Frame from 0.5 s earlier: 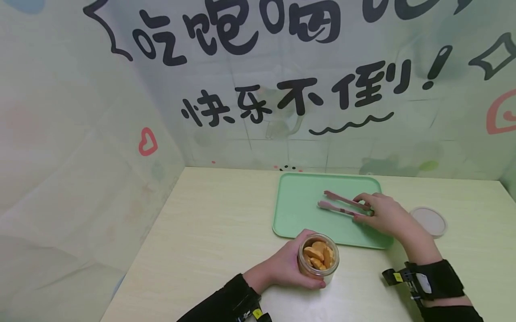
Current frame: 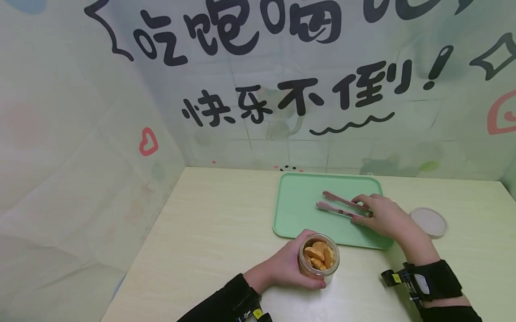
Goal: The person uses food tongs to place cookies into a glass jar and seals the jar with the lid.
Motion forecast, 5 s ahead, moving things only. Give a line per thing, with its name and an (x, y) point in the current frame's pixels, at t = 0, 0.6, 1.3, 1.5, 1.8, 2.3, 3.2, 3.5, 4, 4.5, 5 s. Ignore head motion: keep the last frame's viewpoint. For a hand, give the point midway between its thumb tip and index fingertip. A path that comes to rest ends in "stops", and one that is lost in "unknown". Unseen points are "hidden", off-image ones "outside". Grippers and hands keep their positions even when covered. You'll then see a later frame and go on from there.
round pale pink jar lid: (429, 223) (429, 223) (429, 223) (429, 223) (425, 216) (419, 205) (325, 250) (323, 254) stops
right hand: (345, 210) (348, 203) (402, 202) (403, 206) unknown

